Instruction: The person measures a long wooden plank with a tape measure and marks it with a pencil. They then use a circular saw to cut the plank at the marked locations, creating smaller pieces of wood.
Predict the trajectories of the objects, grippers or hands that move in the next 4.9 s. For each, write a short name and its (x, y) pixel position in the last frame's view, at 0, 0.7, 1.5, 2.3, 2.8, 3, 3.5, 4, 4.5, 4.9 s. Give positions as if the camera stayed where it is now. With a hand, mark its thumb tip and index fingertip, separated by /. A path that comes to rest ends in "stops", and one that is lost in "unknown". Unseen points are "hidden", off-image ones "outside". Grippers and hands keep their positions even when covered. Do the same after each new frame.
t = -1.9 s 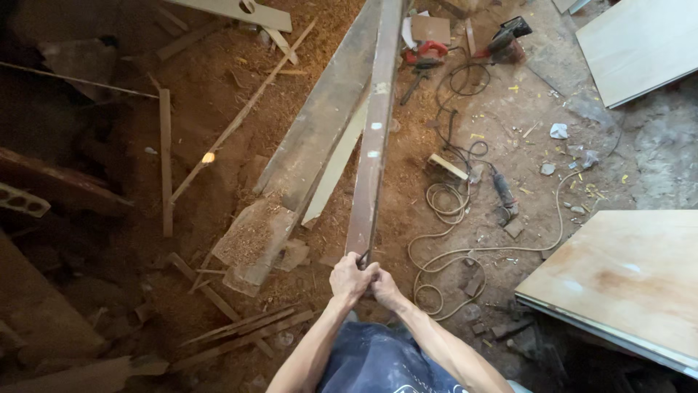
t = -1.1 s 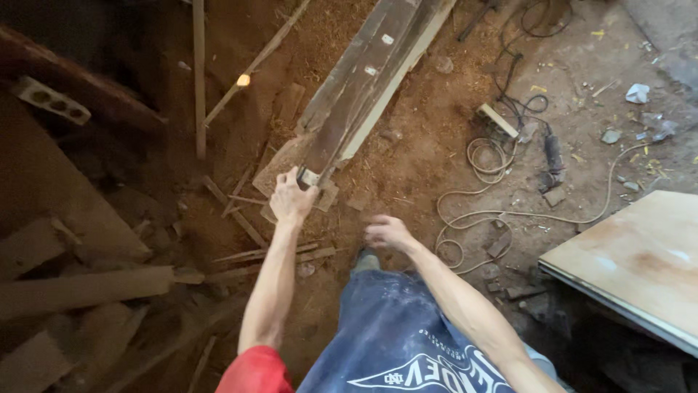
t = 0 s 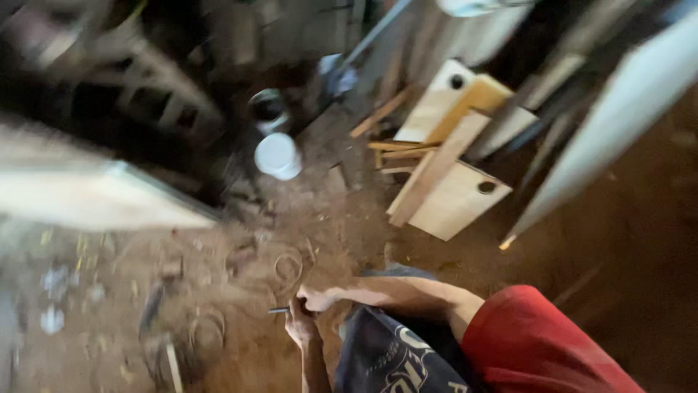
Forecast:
long red-painted plank: hidden outside outside outside outside outside outside (203, 256) (281, 236) (318, 216)
dark pencil: (280, 311) (380, 162) outside outside hidden hidden hidden hidden hidden hidden
left hand: (293, 298)/(304, 297) (385, 184)/(380, 188) outside outside outside outside (400, 5)/(356, 1) (158, 293)/(143, 270) (217, 331)/(218, 304) (264, 310)/(270, 276)
right hand: (305, 309)/(298, 312) (381, 213)/(376, 206) (516, 11)/(512, 10) outside outside outside outside (383, 151)/(380, 153) (339, 187)/(336, 177) (340, 207)/(328, 189)

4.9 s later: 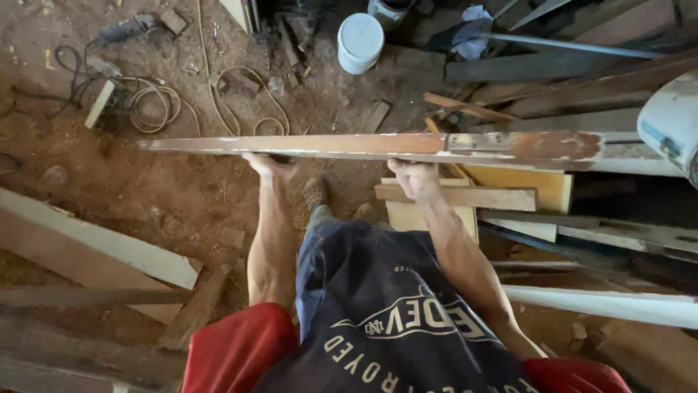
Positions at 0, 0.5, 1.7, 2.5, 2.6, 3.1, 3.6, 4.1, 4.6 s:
long red-painted plank: (365, 146) (337, 205) (340, 160) (209, 101) (190, 107) (163, 117) (123, 87) (35, 48) (81, 72)
left hand: (239, 154)/(268, 134) (291, 185)/(301, 169) (315, 162)/(308, 158) (194, 100)/(209, 95) (181, 108)/(197, 97) (153, 136)/(158, 118) (150, 124)/(165, 110) (156, 151)/(193, 124) (163, 168)/(164, 162)
right hand: (392, 163)/(400, 140) (341, 203)/(336, 193) (325, 176)/(332, 161) (185, 142)/(153, 111) (170, 148)/(141, 116) (169, 135)/(159, 128) (130, 104)/(136, 107) outside outside

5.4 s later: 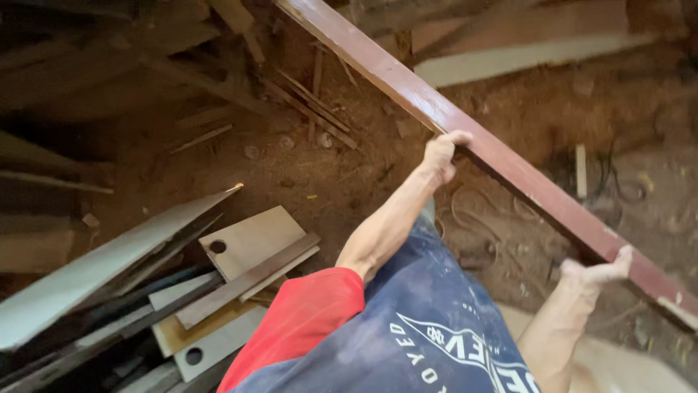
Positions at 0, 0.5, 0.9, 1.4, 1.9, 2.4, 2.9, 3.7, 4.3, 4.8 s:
long red-painted plank: (485, 147) (519, 51) outside outside outside outside stops
left hand: (467, 134)/(466, 135) (503, 70)/(500, 67) (511, 1)/(509, 0) outside outside outside outside outside outside outside
right hand: (633, 253)/(614, 233) (604, 96)/(606, 94) outside outside outside outside outside outside outside outside

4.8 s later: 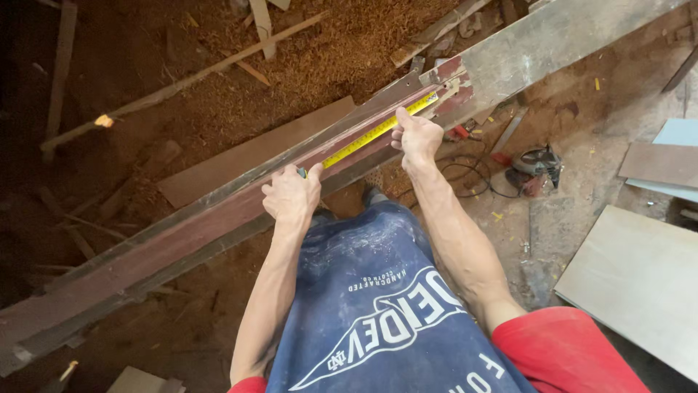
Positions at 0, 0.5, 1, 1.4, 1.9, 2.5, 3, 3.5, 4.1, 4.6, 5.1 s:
black and yellow tape measure: (301, 174) (264, 194) (240, 209) (237, 224) (244, 216) (197, 234) (199, 229) (200, 229) (145, 263) (202, 226) (261, 188)
left hand: (320, 167)/(296, 172) (282, 187)/(256, 195) (255, 196)/(228, 209) (253, 192)/(233, 200) (251, 189)/(236, 195) (217, 219)/(194, 229) (218, 218)/(196, 230) (220, 218)/(196, 228) (162, 248)/(134, 256) unknown
right hand: (402, 108)/(401, 120) (407, 104)/(410, 115) (401, 103)/(399, 117) (293, 199)/(296, 190) (281, 221)/(270, 180) (288, 222)/(272, 181) (262, 240)/(248, 204) (255, 245)/(232, 207) (254, 238)/(227, 201) unknown

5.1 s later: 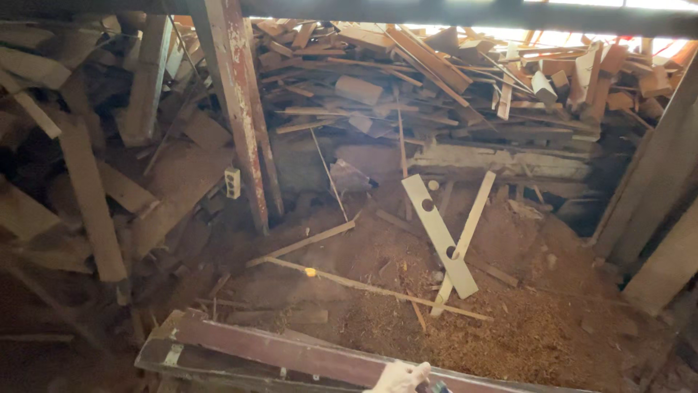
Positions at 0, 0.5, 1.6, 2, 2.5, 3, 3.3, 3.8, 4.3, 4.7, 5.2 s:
long red-painted plank: (398, 373) (403, 374) (441, 383) (424, 373) (406, 374) (401, 381) (409, 381) (386, 374) (389, 373) (420, 385) (446, 378)
black and yellow tape measure: (435, 386) outside outside outside outside outside outside outside outside outside outside
left hand: (428, 367)/(419, 372) outside/(388, 361) (379, 373)/(374, 361) outside/(383, 354) outside/(399, 364) outside/(406, 360) outside/(401, 374) outside/(372, 363) (393, 392)/(390, 359) (390, 386)/(392, 367) (400, 380)/(410, 374)
right hand: (427, 371)/(431, 373) outside outside outside outside outside/(470, 388) outside/(447, 391) outside/(417, 390) outside outside outside

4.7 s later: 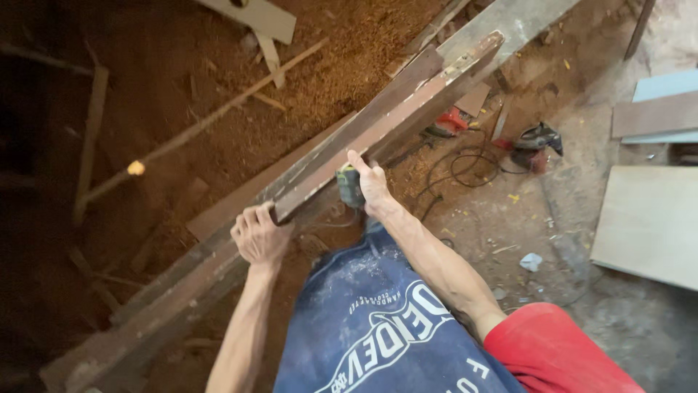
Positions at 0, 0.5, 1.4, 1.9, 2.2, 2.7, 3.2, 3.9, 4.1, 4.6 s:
long red-painted plank: (303, 191) (317, 162) (314, 165) (321, 159) (333, 150) stops
black and yellow tape measure: (350, 186) (360, 169) (363, 199) (379, 211) (414, 199) (492, 195) (444, 142) (395, 128) (408, 138) (436, 136)
left hand: (284, 215)/(269, 205) (288, 200)/(290, 189) (321, 190)/(293, 158) (335, 180)/(312, 151) (396, 184)/(392, 170) (464, 154)/(463, 148) (348, 164)/(326, 142) (385, 133)/(381, 129) (395, 134)/(393, 126) (388, 158)/(391, 158)
right hand: (353, 156)/(349, 164) (363, 134)/(355, 140) (364, 175)/(363, 185) (388, 187)/(377, 195) (421, 180)/(411, 187) (505, 174)/(494, 178) (432, 118)/(428, 116) (393, 138)/(383, 124) (405, 133)/(393, 126) (437, 138)/(419, 130)

